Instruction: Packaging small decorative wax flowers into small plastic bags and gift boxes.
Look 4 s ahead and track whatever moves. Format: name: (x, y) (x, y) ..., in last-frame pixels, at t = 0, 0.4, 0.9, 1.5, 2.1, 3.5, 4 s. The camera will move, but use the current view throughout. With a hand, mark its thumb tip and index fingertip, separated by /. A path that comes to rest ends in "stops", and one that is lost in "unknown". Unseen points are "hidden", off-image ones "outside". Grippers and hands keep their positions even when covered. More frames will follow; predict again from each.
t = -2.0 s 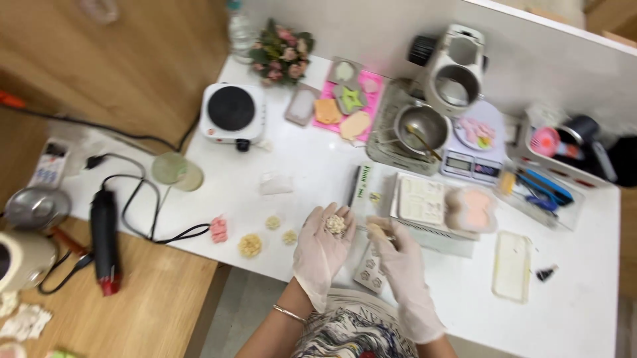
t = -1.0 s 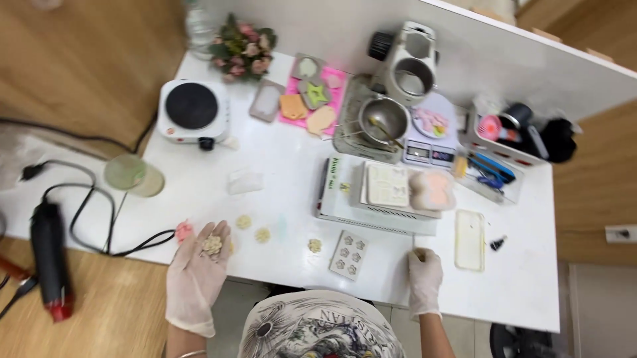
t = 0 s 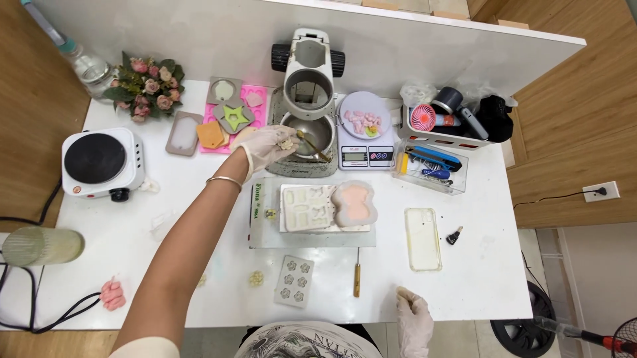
clump of white wax scraps: (289, 144) (292, 142) (302, 160) (302, 160) (302, 160) hidden hidden
small cream wax flower: (202, 280) (202, 280) (202, 280) (202, 280) (237, 289) outside outside
small cream wax flower: (256, 278) (256, 278) (256, 278) (256, 278) (256, 278) outside outside
left hand: (286, 133)/(293, 132) (290, 136)/(295, 135) (251, 141)/(263, 143) (172, 265)/(179, 265) (242, 288)/(235, 263) outside outside
right hand: (401, 299)/(400, 293) (402, 298)/(402, 292) (402, 293)/(401, 287) (370, 283)/(369, 275) (299, 299)/(303, 273) outside outside

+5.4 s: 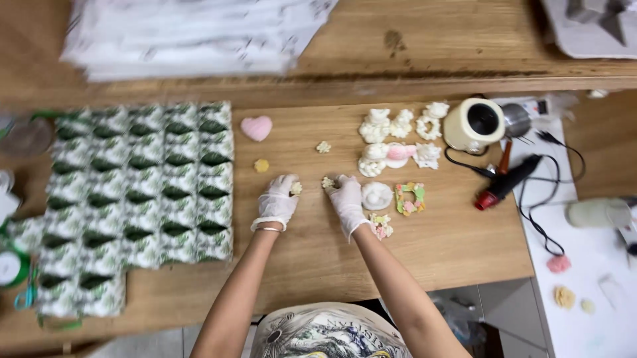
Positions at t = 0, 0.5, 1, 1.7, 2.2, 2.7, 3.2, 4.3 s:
small cream wax flower: (587, 306) (587, 306) (587, 306) (589, 320) (336, 225) (308, 204) (296, 211) (296, 211)
left hand: (297, 192)/(296, 178) (306, 227)/(287, 194) unknown
right hand: (325, 185)/(330, 176) (398, 258)/(411, 243) (556, 330)/(574, 333) (582, 315)/(602, 316) (333, 230)/(340, 214) (310, 210)/(315, 197) (242, 328)/(240, 307) (266, 311)/(267, 311)

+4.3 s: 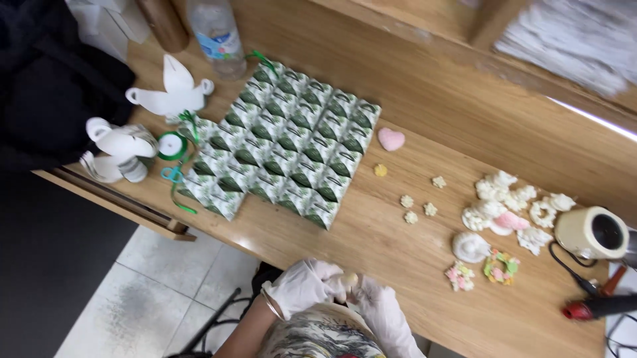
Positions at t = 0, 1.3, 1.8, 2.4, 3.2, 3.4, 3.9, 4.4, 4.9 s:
small printed plastic bag: hidden hidden (567, 5) (493, 185) (300, 243) (281, 248) (260, 228) (274, 252) (319, 246)
right hand: (353, 287)/(350, 288) (632, 14)/outside (560, 34)/(567, 11) (553, 202)/(564, 197) (302, 230)/(311, 197) (294, 230)/(297, 213) (325, 206)/(323, 202) (292, 242)/(298, 239) (332, 243)/(356, 224)

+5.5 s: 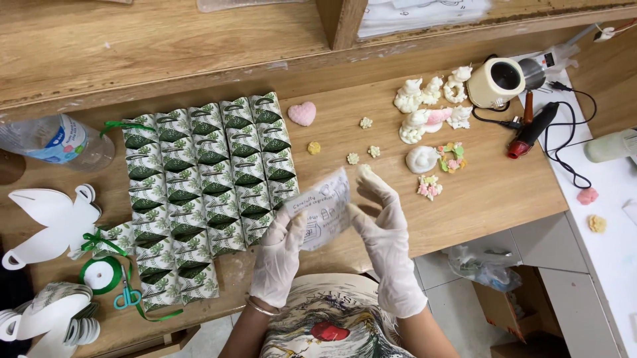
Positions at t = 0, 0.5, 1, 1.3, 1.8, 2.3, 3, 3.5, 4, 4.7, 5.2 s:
small cream wax flower: (364, 168) (364, 168) (364, 168) (364, 168) (364, 168) (364, 168) (364, 168) (364, 168) (364, 168) (364, 168) (378, 178)
small printed plastic bag: (320, 210) (323, 227) (321, 207) (315, 206) (309, 229) (303, 221) (352, 201) (347, 196) (351, 215) (331, 211) (323, 215)
left hand: (299, 218)/(307, 203) (320, 224)/(317, 207) (317, 215)/(314, 204) (322, 225)/(302, 207) (301, 232)/(303, 221) (280, 222)/(287, 221) (350, 218)/(348, 203) (373, 226)/(364, 203) (357, 211)/(348, 195) (328, 209)/(327, 200) (321, 214)/(320, 201)
right hand: (343, 214)/(363, 176) (339, 213)/(339, 187) (362, 202)/(367, 178) (346, 210)/(356, 172) (328, 224)/(340, 184) (339, 204)/(334, 206) (349, 204)/(358, 198) (359, 205)/(350, 196) (352, 216)/(344, 202) (368, 177)/(377, 153) (375, 184)/(377, 174)

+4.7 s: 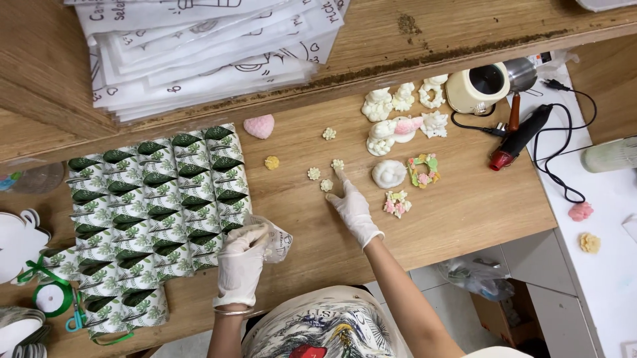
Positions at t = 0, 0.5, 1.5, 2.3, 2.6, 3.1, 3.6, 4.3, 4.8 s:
small cream wax flower: (326, 185) (328, 203) (278, 230) hidden hidden hidden hidden hidden hidden
small printed plastic bag: (271, 240) (264, 244) (259, 219) (264, 224) (284, 231) (294, 228) (274, 243) (261, 253) (269, 250)
left hand: (267, 238)/(268, 227) (261, 242)/(262, 228) (272, 229)/(271, 218) (291, 245)/(290, 231) (304, 262)/(309, 243) (303, 257)/(304, 237) (263, 239)/(261, 223) (251, 256)/(250, 238) (259, 249)/(258, 231)
right hand: (327, 196)/(339, 169) (324, 209)/(330, 197) (278, 244)/(278, 227) (284, 251)/(285, 239) (305, 244)/(303, 243) (298, 257)/(296, 246) (319, 217)/(314, 212) (310, 176)/(319, 166) (300, 186)/(307, 146)

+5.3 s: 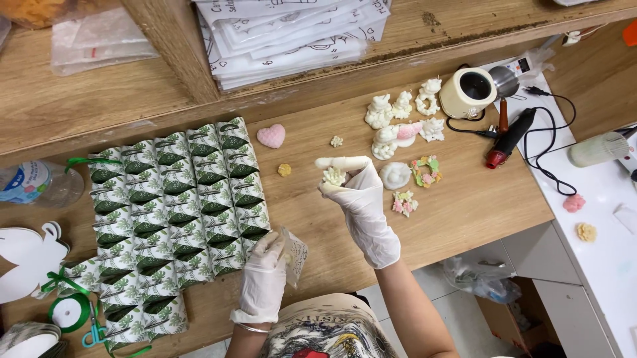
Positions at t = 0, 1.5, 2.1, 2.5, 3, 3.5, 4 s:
small cream wax flower: (333, 177) (338, 180) (311, 195) (299, 220) hidden hidden hidden
small printed plastic bag: (293, 256) (292, 254) (282, 227) (293, 217) (314, 213) (316, 222) (315, 224)
left hand: (283, 255)/(283, 236) (283, 250)/(282, 236) (270, 225)/(267, 208) (286, 220)/(282, 205) (314, 230)/(310, 205) (298, 223)/(307, 216) (302, 226)/(306, 217)
right hand: (322, 188)/(337, 164) (337, 187)/(330, 171) (327, 206)/(324, 195) (298, 232)/(305, 218) (319, 219)/(323, 207) (326, 214)/(329, 213) (329, 235)/(316, 213)

